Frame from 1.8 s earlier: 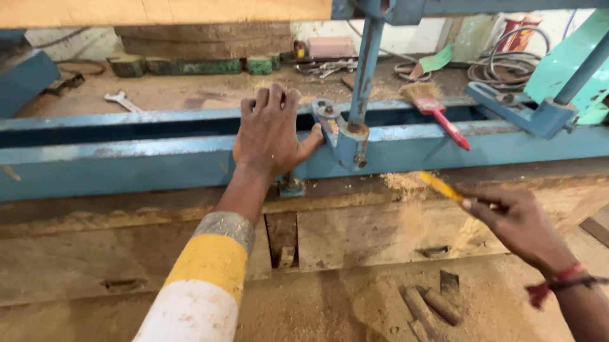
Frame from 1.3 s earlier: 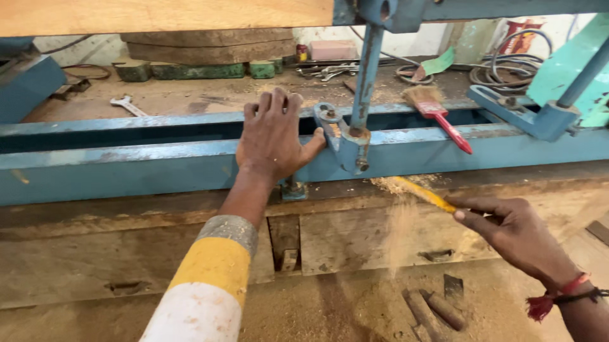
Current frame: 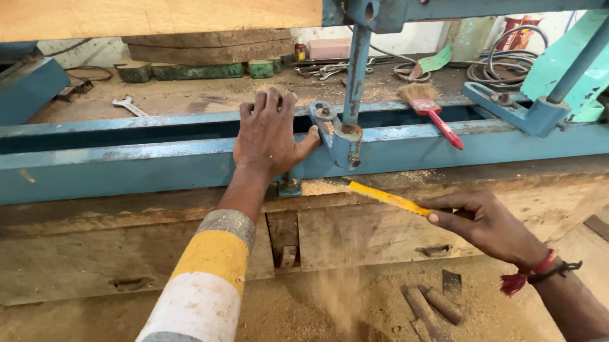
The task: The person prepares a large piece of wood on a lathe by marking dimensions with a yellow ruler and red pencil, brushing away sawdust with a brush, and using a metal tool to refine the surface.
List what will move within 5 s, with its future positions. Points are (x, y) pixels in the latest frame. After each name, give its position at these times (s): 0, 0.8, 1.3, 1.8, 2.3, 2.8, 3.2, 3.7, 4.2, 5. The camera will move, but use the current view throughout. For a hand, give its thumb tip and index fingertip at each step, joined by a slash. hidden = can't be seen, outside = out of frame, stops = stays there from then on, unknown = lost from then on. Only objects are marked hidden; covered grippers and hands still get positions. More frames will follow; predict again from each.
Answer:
yellow hacksaw blade: (385, 198) (523, 218) (520, 173) (491, 170) (479, 167) (442, 169) (421, 178) (413, 173) (395, 177) (387, 183)
right hand: (435, 221)/(430, 206) (561, 264)/(559, 253) (548, 199)/(552, 187) (509, 184)/(510, 175) (487, 180)/(490, 172) (459, 184)/(459, 178) (443, 192)/(441, 186) (425, 184)/(424, 175) (405, 187)/(404, 181) (419, 200)/(414, 190)

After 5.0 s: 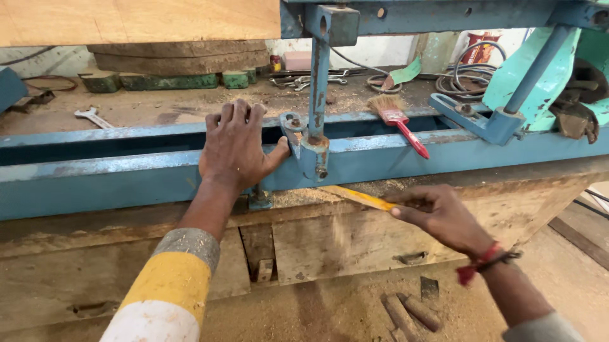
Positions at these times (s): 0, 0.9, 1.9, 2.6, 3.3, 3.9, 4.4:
yellow hacksaw blade: (358, 197) (381, 233) (520, 228) (429, 185) (390, 189) (344, 191) (341, 202)
right hand: (389, 214)/(385, 204) (437, 250)/(432, 228) (535, 254)/(533, 247) (452, 198)/(451, 195) (415, 204)/(414, 199) (362, 198)/(362, 198) (364, 212)/(362, 206)

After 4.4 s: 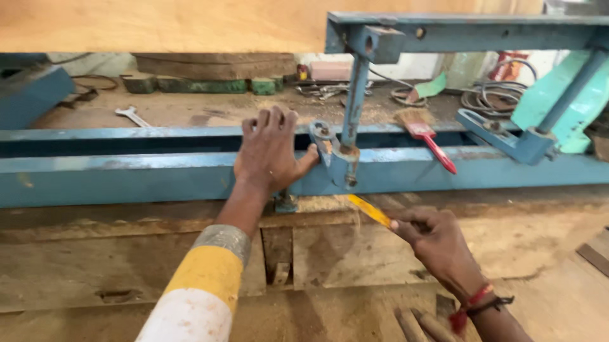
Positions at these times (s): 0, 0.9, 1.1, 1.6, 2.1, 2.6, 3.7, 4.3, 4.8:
yellow hacksaw blade: (367, 209) (372, 223) (374, 225) (375, 236) (391, 266) (494, 242) (373, 208) (374, 229) (392, 269)
right hand: (390, 221)/(387, 215) (415, 245)/(412, 244) (421, 249)/(419, 247) (441, 266)/(435, 265) (467, 305)/(460, 294) (525, 273)/(520, 266) (405, 225)/(403, 222) (423, 252)/(419, 251) (475, 311)/(467, 302)

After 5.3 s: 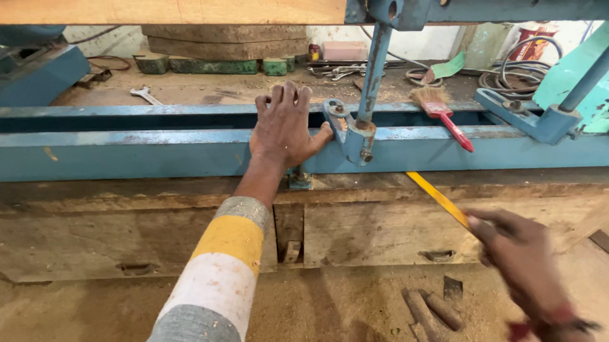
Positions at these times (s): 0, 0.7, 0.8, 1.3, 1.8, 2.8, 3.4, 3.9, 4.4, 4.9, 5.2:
yellow hacksaw blade: (435, 194) (380, 188) (381, 191) (387, 208) (403, 249) (409, 180) (369, 184) (368, 196) (377, 205) (389, 217) (392, 237)
right hand: (472, 224)/(467, 215) (413, 203)/(415, 211) (415, 209)/(416, 213) (443, 234)/(440, 237) (485, 283)/(479, 274) (430, 193)/(434, 193) (392, 198)/(395, 197) (401, 221)/(402, 219) (417, 235)/(413, 232) (446, 250)/(442, 251) (459, 269)/(455, 262)

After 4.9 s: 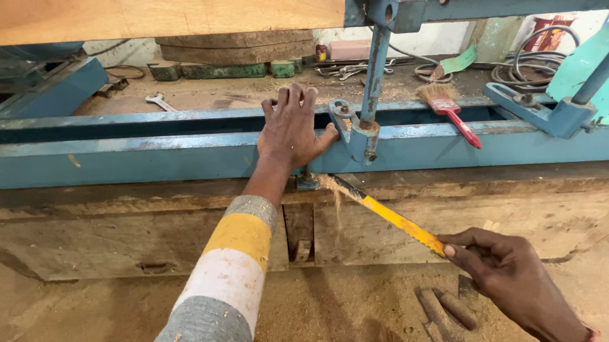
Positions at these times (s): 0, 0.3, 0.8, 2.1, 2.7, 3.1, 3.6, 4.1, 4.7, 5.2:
yellow hacksaw blade: (392, 218) (396, 237) (590, 240) (441, 200) (418, 191) (401, 190) (373, 189) (371, 185) (375, 182) (390, 206)
right hand: (449, 250)/(445, 252) (463, 270)/(459, 263) outside (481, 235)/(481, 226) (451, 215)/(449, 206) (432, 208)/(430, 205) (401, 206)/(400, 204) (392, 195)/(390, 192) (396, 190)/(395, 190) (431, 229)/(425, 225)

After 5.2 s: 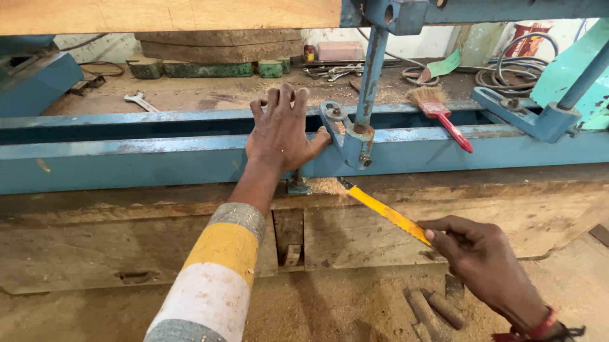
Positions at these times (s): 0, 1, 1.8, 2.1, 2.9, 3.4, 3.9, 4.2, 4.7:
yellow hacksaw blade: (384, 211) (436, 237) (384, 207) (393, 223) (441, 215) (368, 186) (382, 203) (389, 220) (414, 241)
right hand: (427, 234)/(420, 230) (504, 279)/(495, 267) (421, 222)/(414, 218) (455, 244)/(447, 242) (483, 238)/(471, 231) (386, 188)/(385, 189) (421, 221)/(410, 214) (445, 245)/(434, 242) (498, 285)/(485, 266)

